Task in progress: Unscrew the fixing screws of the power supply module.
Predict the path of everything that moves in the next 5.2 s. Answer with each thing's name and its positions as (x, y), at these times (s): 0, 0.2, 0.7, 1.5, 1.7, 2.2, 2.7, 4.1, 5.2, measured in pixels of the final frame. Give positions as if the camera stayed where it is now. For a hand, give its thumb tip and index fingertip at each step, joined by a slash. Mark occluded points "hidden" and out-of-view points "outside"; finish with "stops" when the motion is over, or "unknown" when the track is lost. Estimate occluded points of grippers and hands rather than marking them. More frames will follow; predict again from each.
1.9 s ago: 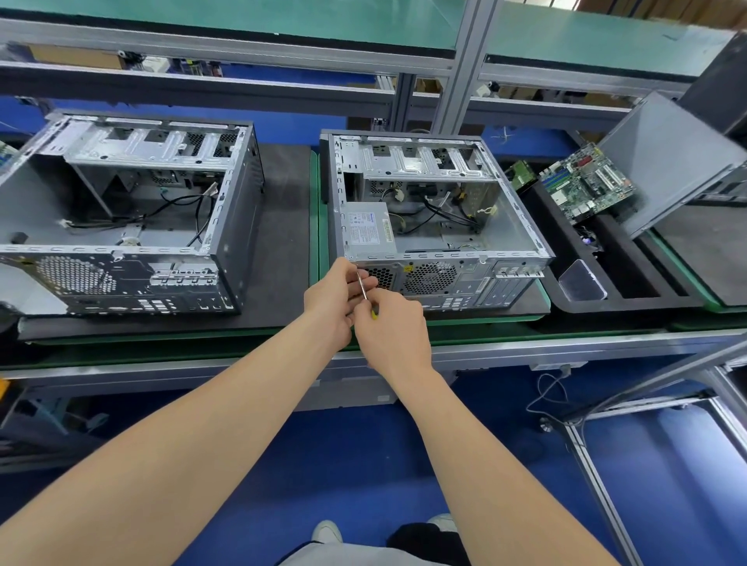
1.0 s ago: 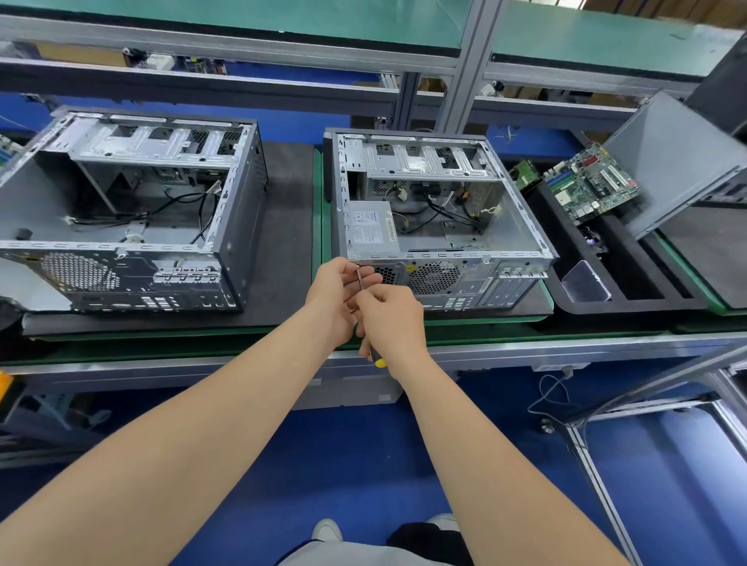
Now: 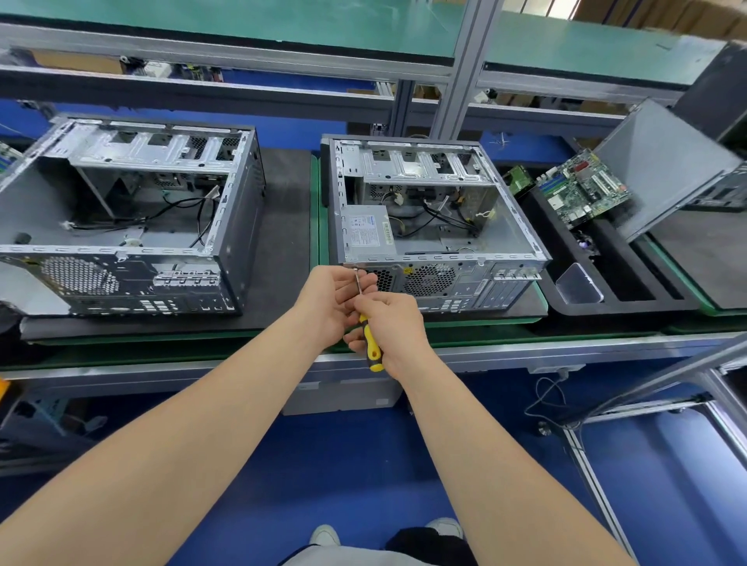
yellow and black screwdriver: (369, 329) (367, 329) (369, 332) (377, 316) (369, 323) (368, 305) (386, 309) (603, 271) (440, 229)
left hand: (360, 279)/(370, 276) (357, 273)/(369, 274) (357, 274)/(375, 279) (360, 276)/(370, 275) (361, 281)/(372, 276) (365, 268)/(374, 275) (386, 272)/(393, 274) (580, 282)/(572, 282) (430, 207)/(443, 204)
right hand: (359, 308)/(347, 312) (358, 307)/(350, 315) (359, 304)/(349, 307) (366, 296)/(349, 300) (357, 302)/(345, 310) (366, 299)/(360, 315) (380, 303)/(375, 313) (601, 276)/(600, 289) (444, 206)/(441, 218)

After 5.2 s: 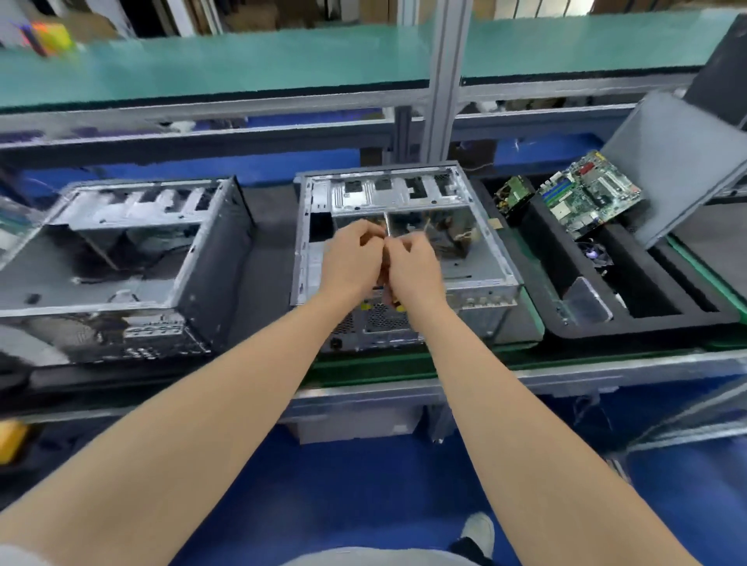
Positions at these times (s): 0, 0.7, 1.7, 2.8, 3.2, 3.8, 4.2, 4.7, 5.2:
yellow and black screwdriver: (390, 263) (319, 381) (322, 394) (322, 396) (315, 390) (314, 388) (321, 370) (323, 394) (321, 393)
left hand: (375, 241)/(390, 237) (303, 367)/(320, 369) (314, 368)/(322, 356) (315, 363)/(324, 355) (294, 319)/(292, 330) (317, 290)/(303, 273) stops
right hand: (391, 239)/(391, 250) (320, 381)/(313, 399) (326, 376)/(311, 384) (321, 370)/(312, 389) (312, 375)/(296, 386) (311, 375)/(295, 383) (324, 374)/(323, 396) (319, 377)/(306, 386) (316, 379)/(305, 390)

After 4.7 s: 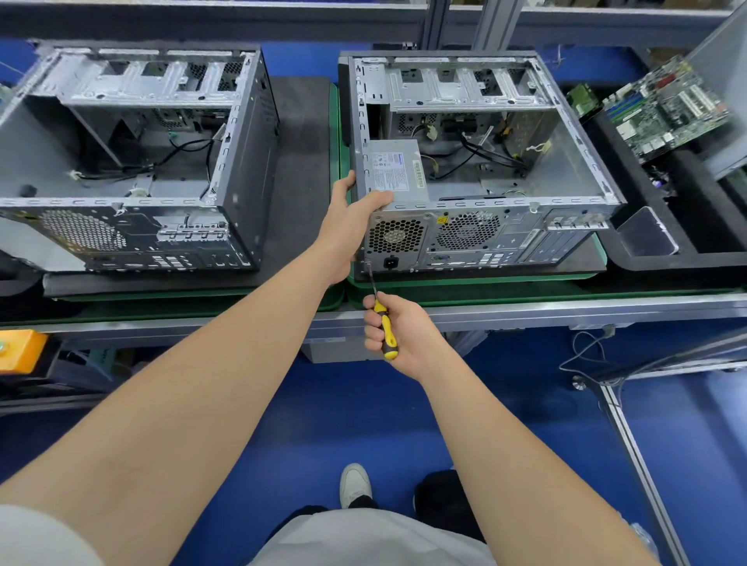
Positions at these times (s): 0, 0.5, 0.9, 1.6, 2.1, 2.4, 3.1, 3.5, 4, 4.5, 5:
yellow and black screwdriver: (383, 315) (380, 314) (376, 286) (382, 316) (379, 294) (386, 306) (373, 282) (374, 284) (377, 315) (376, 295) (376, 318)
left hand: (391, 198)/(361, 179) (397, 198)/(365, 180) (397, 198)/(366, 181) (398, 198)/(364, 179) (399, 197)/(362, 180) (398, 198)/(362, 180) (394, 196)/(360, 179) (349, 262)/(356, 270) (372, 271)/(379, 277) stops
right hand: (377, 297)/(366, 306) (375, 300)/(364, 311) (385, 295)/(378, 313) (374, 300)/(361, 306) (389, 291)/(369, 313) (377, 289)/(368, 298) (381, 297)/(381, 304) (378, 289)/(378, 308) (372, 290)/(360, 309) stops

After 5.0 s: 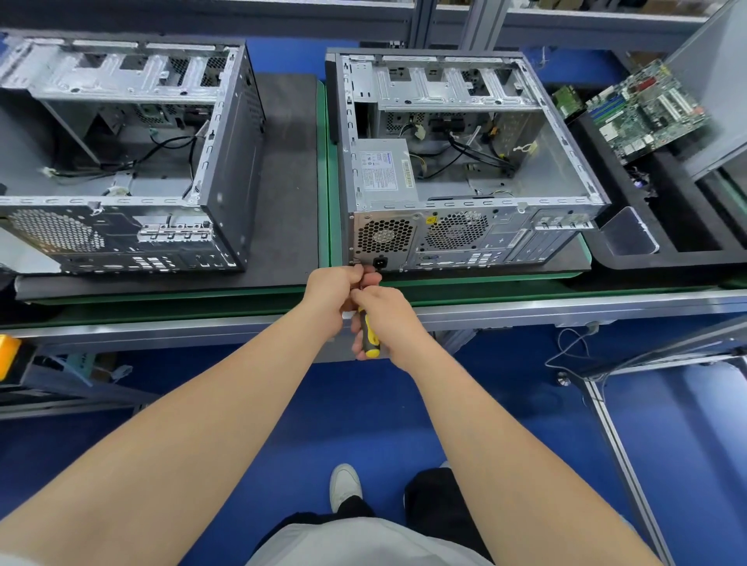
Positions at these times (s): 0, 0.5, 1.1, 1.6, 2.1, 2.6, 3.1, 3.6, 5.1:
right hand: (358, 295)/(353, 313) (360, 296)/(352, 303) (368, 293)/(360, 310) (361, 286)/(358, 296) (366, 298)/(373, 287) (366, 284)/(351, 298) (368, 289)/(360, 306) stops

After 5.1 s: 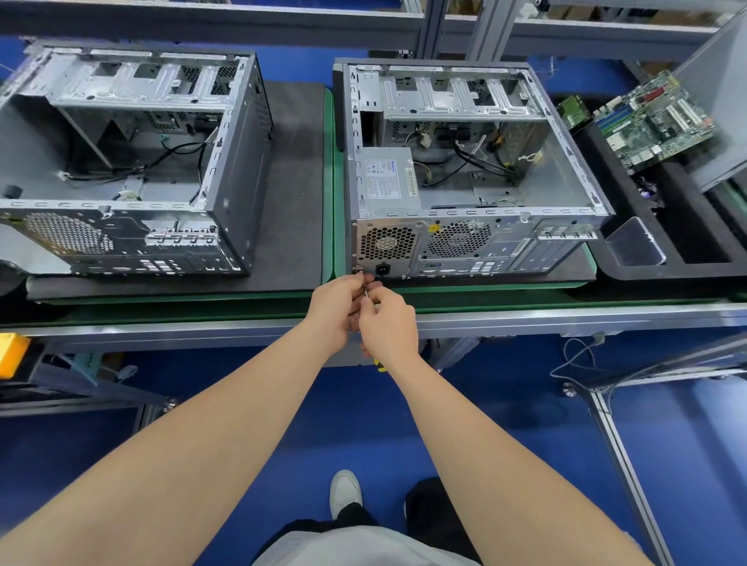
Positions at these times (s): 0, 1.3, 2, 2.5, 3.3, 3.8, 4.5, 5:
yellow and black screwdriver: (370, 313) (368, 299) (400, 320) (544, 322) (655, 223) (652, 227) (661, 200) (569, 185)
left hand: (361, 279)/(370, 280) (365, 276)/(370, 279) (399, 275)/(406, 276) (598, 263)/(603, 274) (633, 222)/(630, 229) (619, 234)/(615, 233) (658, 168)/(672, 169) (555, 124)/(565, 147)
right hand: (370, 299)/(360, 310) (367, 296)/(365, 305) (395, 306)/(391, 310) (552, 307)/(555, 297) (655, 228)/(648, 249) (653, 225)/(641, 242) (676, 172)/(666, 184) (571, 139)/(564, 161)

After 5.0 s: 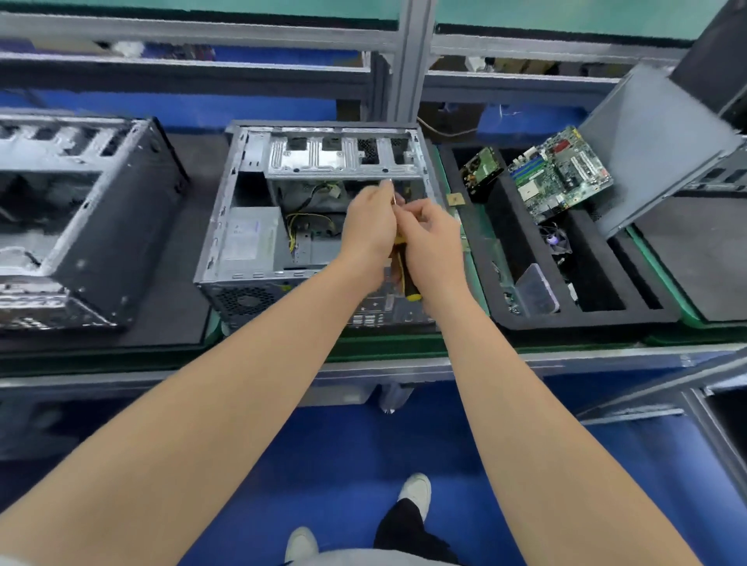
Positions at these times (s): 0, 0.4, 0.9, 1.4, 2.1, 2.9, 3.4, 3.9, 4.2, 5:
yellow and black screwdriver: (400, 249) (277, 340) (292, 401) (294, 384) (285, 378) (283, 382) (280, 379) (288, 353) (282, 381) (291, 353)
left hand: (387, 191)/(400, 211) (241, 298)/(260, 303) (283, 362)/(296, 357) (281, 348)/(293, 345) (284, 343)/(295, 343) (287, 345)/(294, 346) (285, 346)/(297, 346) (290, 337)/(298, 342) (287, 336)/(297, 344) (295, 337)/(291, 340)
right hand: (394, 207)/(394, 226) (256, 309)/(262, 336) (290, 387)/(279, 400) (292, 369)/(279, 380) (281, 355)/(270, 370) (281, 357)/(263, 380) (285, 363)/(272, 380) (289, 358)/(282, 376) (283, 358)/(264, 371) (294, 359)/(296, 371)

